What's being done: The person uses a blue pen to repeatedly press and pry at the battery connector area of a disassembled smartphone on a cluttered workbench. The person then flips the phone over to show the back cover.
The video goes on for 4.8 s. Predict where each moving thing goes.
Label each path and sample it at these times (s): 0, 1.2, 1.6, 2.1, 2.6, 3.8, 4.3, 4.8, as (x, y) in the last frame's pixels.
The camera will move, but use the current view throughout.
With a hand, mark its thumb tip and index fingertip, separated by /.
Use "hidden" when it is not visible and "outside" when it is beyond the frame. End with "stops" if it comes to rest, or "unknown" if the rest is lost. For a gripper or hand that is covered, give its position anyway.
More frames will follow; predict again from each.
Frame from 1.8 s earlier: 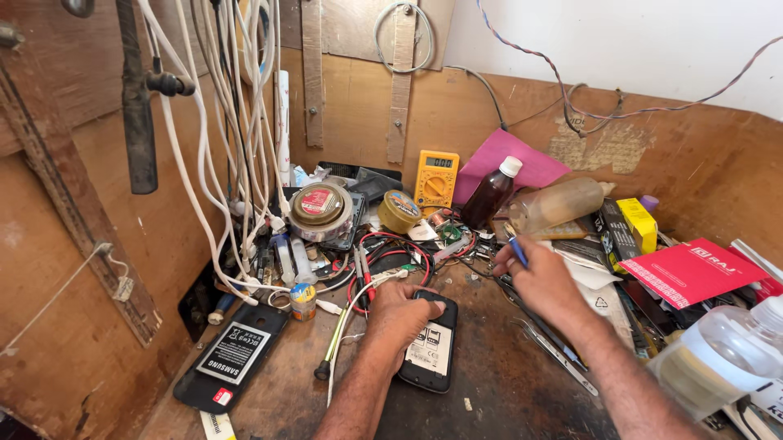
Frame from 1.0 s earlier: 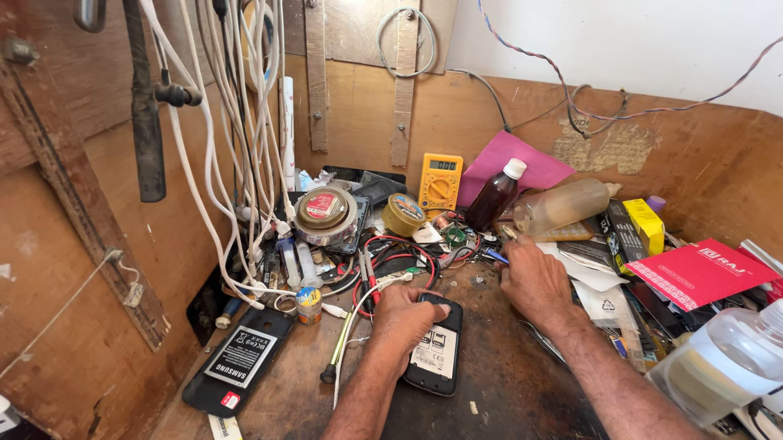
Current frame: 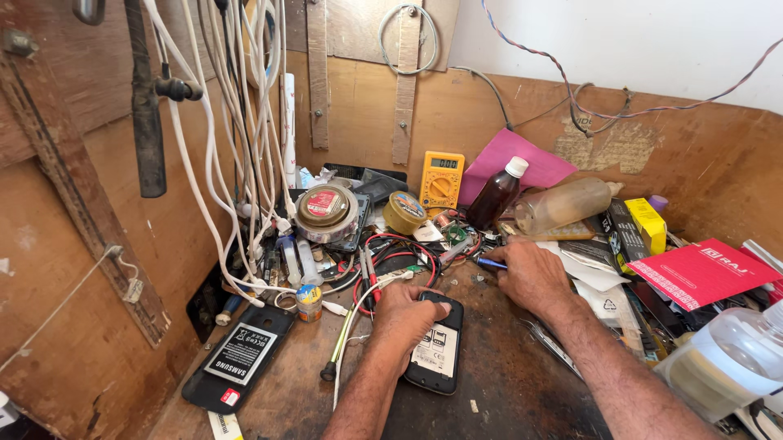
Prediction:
blue pen-like screwdriver: (495, 264) (524, 273) (524, 281) (499, 297) (489, 299) (336, 270) (331, 277) (332, 271)
left hand: (445, 310)/(444, 303) (445, 310)/(442, 303) (445, 308)/(439, 299) (445, 311)/(439, 298) (442, 310)/(438, 300) (440, 300)/(428, 272) (439, 300)/(427, 271) (436, 311)/(425, 280)
right hand: (507, 276)/(486, 258) (512, 280)/(513, 269) (523, 293)/(520, 278) (482, 310)/(494, 306) (477, 310)/(493, 307) (333, 299)/(331, 281) (332, 302)/(329, 286) (336, 284)/(330, 279)

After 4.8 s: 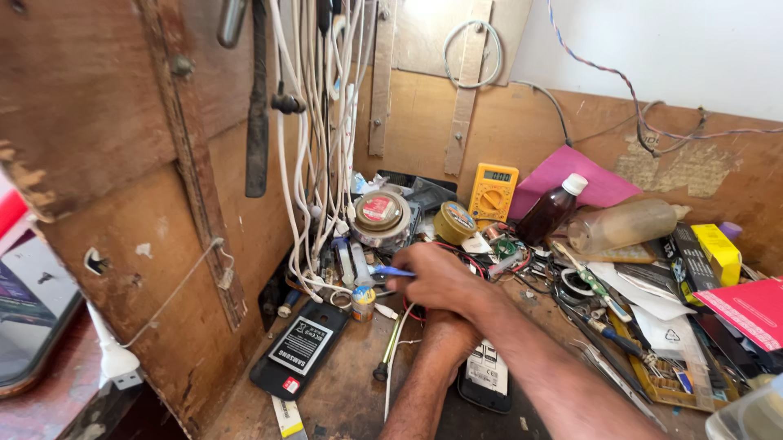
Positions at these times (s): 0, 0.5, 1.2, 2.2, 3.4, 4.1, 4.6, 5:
blue pen-like screwdriver: (395, 271) (542, 288) (519, 296) (562, 266) (562, 290) (550, 289) (537, 278) (538, 273)
black smartphone with open back: (487, 364) (491, 354) (491, 356) (492, 357) (496, 344) stops
left hand: (494, 323)/(484, 291) (489, 316)/(486, 302) (492, 320)/(493, 297) (490, 323)/(494, 301) (500, 311)/(504, 294) stops
right hand: (399, 285)/(393, 280) (531, 294)/(526, 293) (507, 303)/(502, 302) (546, 277)/(543, 263) (563, 287)/(580, 262) (537, 282)/(555, 272) (525, 273)/(543, 258) (525, 275)/(537, 255)

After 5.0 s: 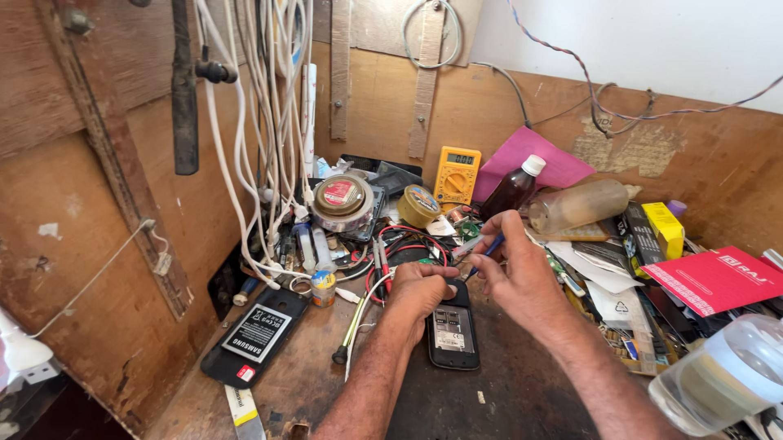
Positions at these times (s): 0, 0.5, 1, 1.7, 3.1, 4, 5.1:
blue pen-like screwdriver: (486, 252) (481, 252) (483, 253) (484, 252) (486, 255) (584, 272) (604, 274)
left hand: (454, 292)/(457, 273) (451, 292)/(455, 273) (452, 292)/(456, 273) (453, 292)/(456, 274) (454, 292)/(457, 275) (456, 294)/(459, 274) (465, 302)/(462, 297)
right hand: (473, 254)/(484, 234) (472, 255)/(484, 236) (464, 253)/(482, 231) (463, 252)/(484, 231) (473, 252)/(489, 228) (573, 264)/(575, 268) (593, 263)/(596, 272)

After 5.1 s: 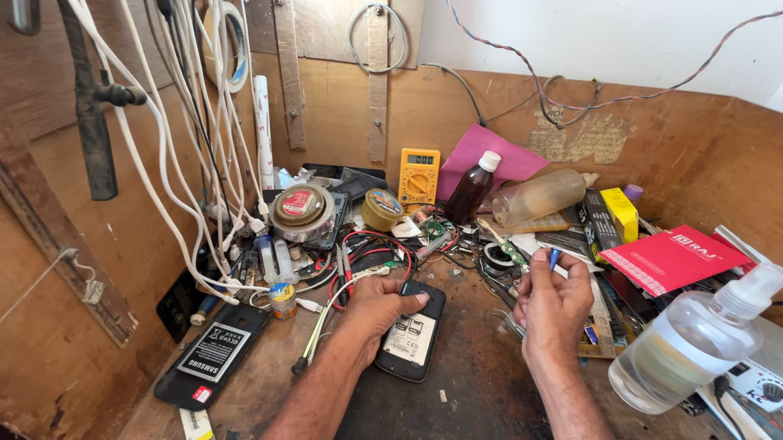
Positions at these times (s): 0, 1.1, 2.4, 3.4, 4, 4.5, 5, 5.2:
blue pen-like screwdriver: (552, 260) (503, 258) (466, 249) (468, 250) (458, 258) (470, 282) (479, 284) (469, 285)
right hand: (540, 251)/(545, 259) (487, 261)/(489, 261) (451, 262)/(457, 256) (458, 255)/(466, 252) (462, 266)/(459, 257) (464, 290)/(464, 279) (460, 300)/(470, 295) (450, 304)/(467, 297)

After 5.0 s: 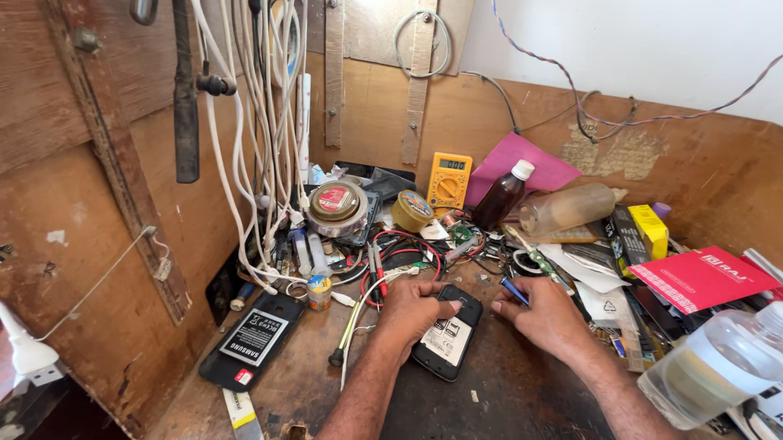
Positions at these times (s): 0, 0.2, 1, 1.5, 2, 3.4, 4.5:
blue pen-like screwdriver: (515, 291) (505, 291) (476, 269) (470, 272) (477, 273) (521, 260) (505, 265)
left hand: (458, 308)/(457, 292) (459, 309)/(455, 292) (455, 303)/(453, 294) (455, 303)/(455, 299) (454, 302)/(455, 297) (450, 300)/(446, 293) (456, 285)/(453, 281)
right hand: (495, 305)/(505, 302) (485, 308)/(501, 303) (455, 278)/(452, 281) (451, 283)/(452, 290) (456, 280)/(455, 287) (511, 241)/(498, 237) (505, 259)/(520, 239)

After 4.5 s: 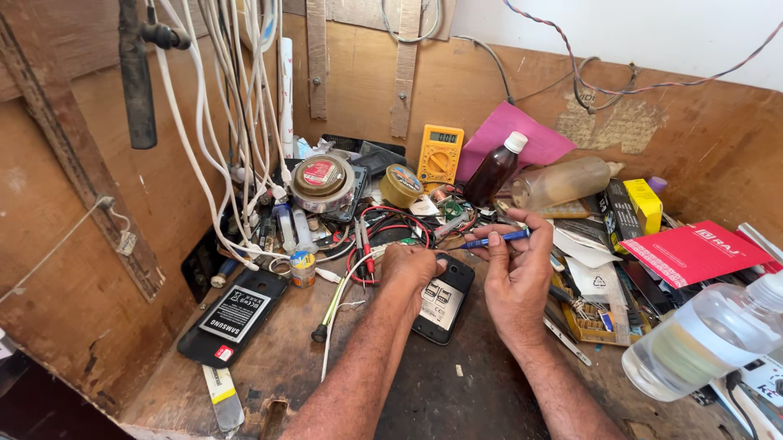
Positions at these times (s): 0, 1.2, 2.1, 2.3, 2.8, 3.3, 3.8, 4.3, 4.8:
blue pen-like screwdriver: (493, 240) (486, 243) (485, 242) (485, 242) (507, 241) (509, 243) (521, 243) (520, 236) (510, 247)
black smartphone with open back: (440, 299) (440, 301) (440, 300) (440, 300) (443, 305) (447, 306) (445, 305) (444, 314) (450, 329)
left hand: (443, 261)/(440, 258) (444, 262)/(440, 259) (443, 264)/(440, 259) (443, 265)/(442, 260) (441, 270)/(430, 267) (451, 259)/(436, 254) (461, 265)/(449, 257) (471, 308)/(434, 276) (449, 295)/(431, 262)
right hand: (493, 233)/(509, 212) (488, 236)/(499, 217) (486, 235)/(498, 217) (488, 235)/(499, 217) (511, 233)/(528, 215) (512, 233)/(530, 215) (523, 230)/(544, 212) (513, 237)/(524, 229) (503, 241)/(512, 235)

